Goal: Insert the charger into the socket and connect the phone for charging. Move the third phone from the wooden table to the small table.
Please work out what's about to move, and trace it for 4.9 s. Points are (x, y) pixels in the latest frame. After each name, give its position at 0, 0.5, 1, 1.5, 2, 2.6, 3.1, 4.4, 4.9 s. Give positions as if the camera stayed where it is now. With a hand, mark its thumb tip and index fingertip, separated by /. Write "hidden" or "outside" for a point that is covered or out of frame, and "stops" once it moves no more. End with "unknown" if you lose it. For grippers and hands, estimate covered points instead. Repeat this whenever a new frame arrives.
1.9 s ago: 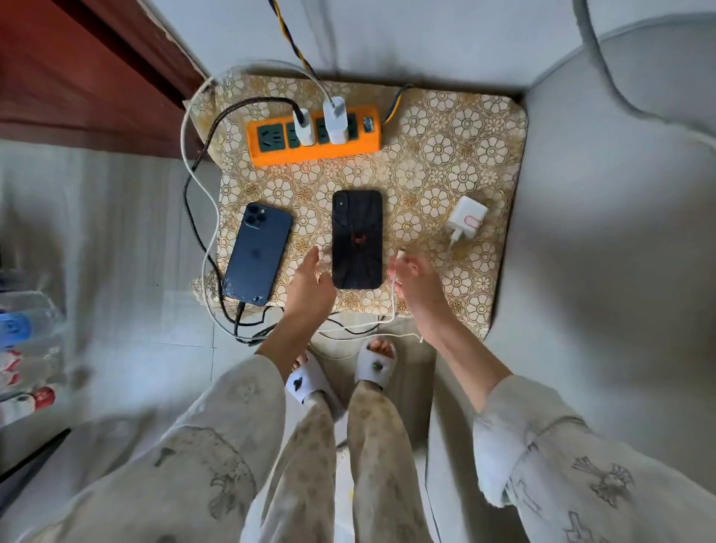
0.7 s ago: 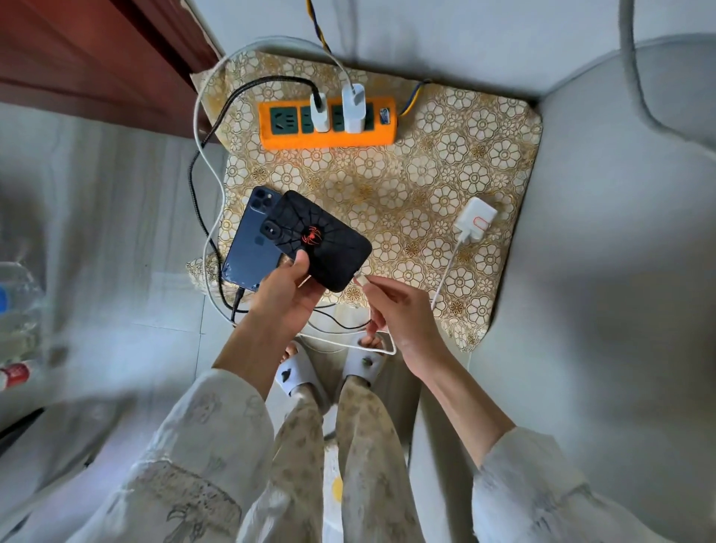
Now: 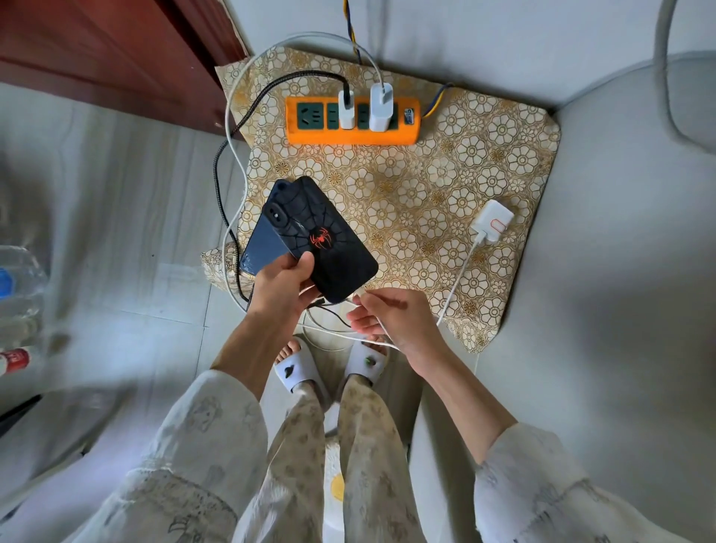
black phone with spider case: (321, 238) (358, 257) (358, 243) (358, 242) (342, 233) (335, 233) (334, 222) stops
blue phone: (263, 241) (263, 241) (263, 241) (279, 231) (285, 226) (285, 223) stops
white charging cable: (384, 330) (344, 323) (344, 323) (344, 323) (344, 323) (344, 323) (344, 323) hidden hidden
left hand: (311, 256)/(321, 254) (340, 257)/(345, 254) (324, 261)/(344, 241) (276, 279)/(272, 225) (298, 274)/(280, 221) (282, 282)/(278, 224) (56, 417)/(47, 373) unknown
right hand: (360, 298)/(351, 303) (373, 281)/(377, 274) (374, 267)/(367, 259) (352, 253)/(370, 236) (338, 243)/(356, 226) (338, 260)/(356, 236) (119, 360)/(142, 342) unknown

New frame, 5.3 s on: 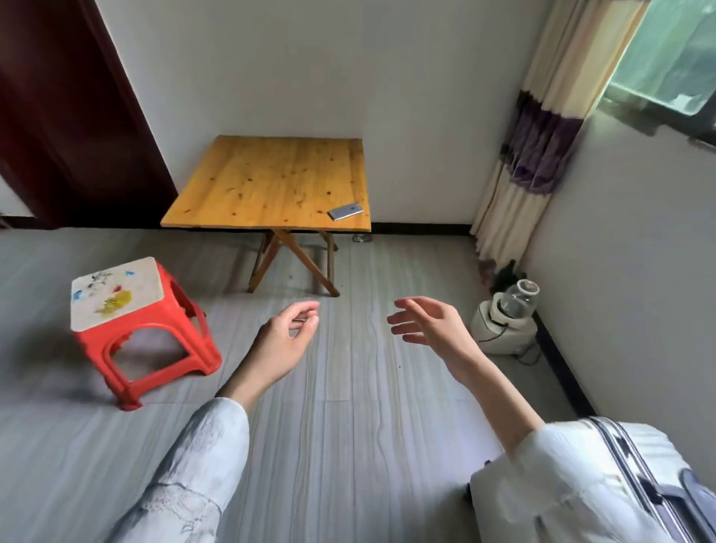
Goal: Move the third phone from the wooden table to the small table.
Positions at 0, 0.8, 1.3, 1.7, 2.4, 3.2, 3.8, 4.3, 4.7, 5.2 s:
silver iPhone: (345, 212) (345, 212) (348, 207) (351, 218) (428, 232) outside hidden hidden hidden hidden
left hand: (315, 317)/(322, 306) (341, 204)/(340, 202) (345, 206)/(336, 198) (348, 219)/(343, 208) (425, 224)/(428, 222) outside unknown
right hand: (403, 301)/(391, 306) (385, 184)/(380, 187) (371, 204)/(372, 207) (369, 208)/(371, 212) (456, 235)/(451, 235) outside unknown

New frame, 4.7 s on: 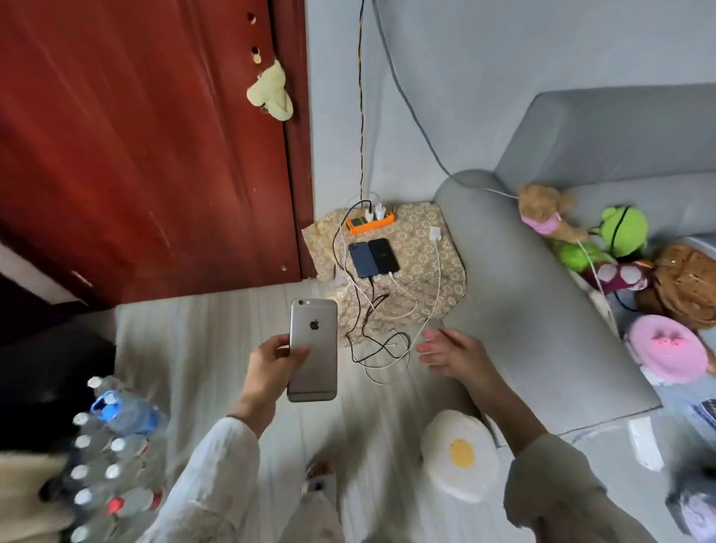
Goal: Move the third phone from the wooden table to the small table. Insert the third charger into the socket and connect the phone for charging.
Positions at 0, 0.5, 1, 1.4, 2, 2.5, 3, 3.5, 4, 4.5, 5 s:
silver iPhone: (312, 349) (366, 238) (394, 225) (380, 242) (375, 252) stops
white charger with red mark: (435, 233) (435, 233) (435, 233) (434, 230) (391, 224) (386, 229) (378, 228) (385, 233) (374, 221) (358, 217) (356, 215)
white charging cable: (437, 293) (437, 293) (437, 293) (446, 293) (434, 283) (426, 279) (414, 277) (416, 273) (407, 262) (400, 257) (391, 258)
left hand: (306, 348)/(305, 338) (360, 242)/(356, 239) (390, 229)/(385, 228) (376, 245)/(372, 243) (372, 252)/(366, 253) (370, 250)/(362, 250) (375, 231)/(371, 225) (384, 234)/(378, 231) (377, 231)/(365, 223) (365, 220)/(354, 215) (360, 220)/(354, 214)
right hand: (429, 332)/(419, 335) (451, 229)/(444, 234) (440, 219)/(440, 219) (427, 231)/(439, 224) (391, 226)/(394, 219) (388, 228)/(386, 227) (385, 226)/(383, 228) (386, 222)/(385, 226) (376, 211)/(387, 215) (391, 219)/(388, 220) (381, 223)/(377, 222)

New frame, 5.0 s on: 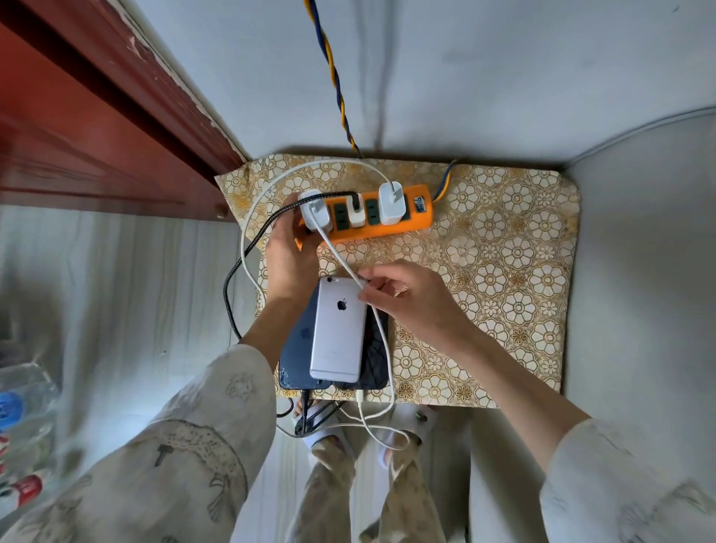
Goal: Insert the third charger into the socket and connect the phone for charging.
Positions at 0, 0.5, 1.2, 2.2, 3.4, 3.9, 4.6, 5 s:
white charging cable: (384, 336) (391, 351) (391, 351) (391, 351) (391, 351) (391, 351) (391, 351) (379, 337)
left hand: (319, 231)/(309, 204) (320, 231)/(313, 207) (324, 221)/(313, 187) (326, 226)/(317, 183) (314, 224)/(312, 203) (315, 223)/(316, 202) (323, 223)/(322, 189) (318, 307)/(327, 279)
right hand: (358, 290)/(357, 266) (346, 264)/(338, 196) (345, 244)/(325, 184) (346, 255)/(327, 193) (349, 266)/(328, 199) (350, 257)/(331, 200) (344, 261)/(326, 198) (358, 305)/(366, 319)

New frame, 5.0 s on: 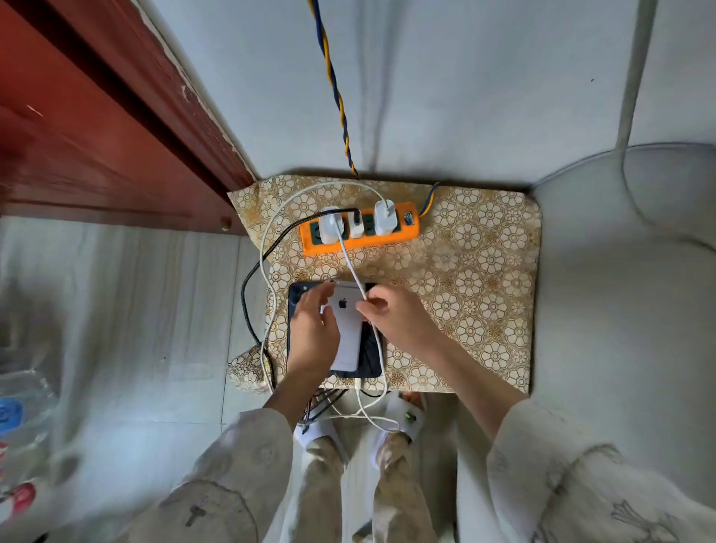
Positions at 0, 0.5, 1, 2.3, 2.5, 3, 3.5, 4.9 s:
white charging cable: (375, 334) (366, 332) (378, 266) (275, 389) (340, 421) (343, 322) (346, 347) (401, 396)
left hand: (323, 306)/(331, 282) (368, 364)/(381, 370) (320, 272)/(335, 257) (221, 389)/(249, 411) (258, 383)/(274, 415) (264, 376)/(286, 404) (337, 282)/(368, 313) (394, 455)/(405, 459)
right hand: (358, 302)/(365, 315) (382, 286)/(368, 300) (417, 355)/(404, 347) (469, 316)/(461, 305) (421, 314)/(410, 303) (502, 277)/(485, 270) (349, 424)/(335, 440) (401, 319)/(388, 338)

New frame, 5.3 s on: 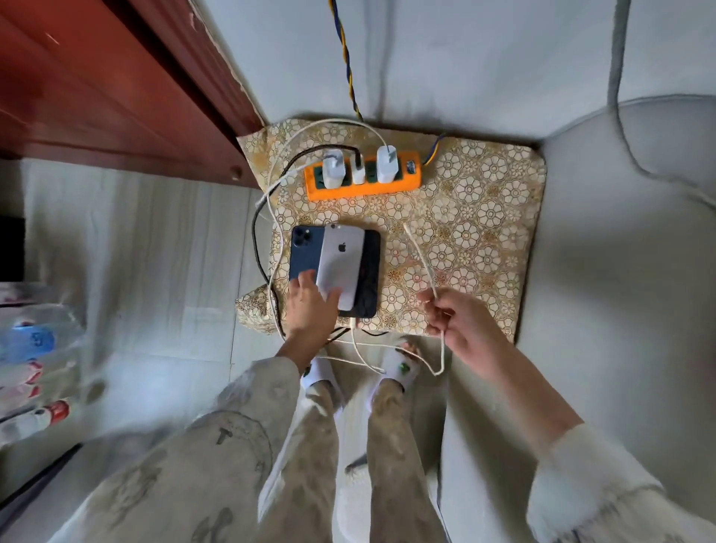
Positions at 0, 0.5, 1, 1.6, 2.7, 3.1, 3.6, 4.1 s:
silver iPhone: (340, 266) (351, 264) (369, 258) (379, 278) (376, 268) (404, 273) (418, 273) (419, 277)
white charging cable: (441, 336) (425, 307) (456, 358) (453, 362) (414, 310) (448, 365) (437, 368) (437, 368)
left hand: (338, 288)/(313, 273) (354, 269)/(329, 263) (365, 261)/(367, 256) (376, 280)/(383, 275) (378, 275)/(371, 271) (401, 280)/(395, 277) (409, 282)/(400, 270) (334, 209)/(328, 187)
right hand: (429, 298)/(417, 299) (426, 283)/(408, 290) (430, 292)/(412, 296) (431, 308)/(418, 294) (429, 306)/(425, 321) (433, 329)/(428, 346) (441, 280)/(436, 277) (387, 196)/(377, 188)

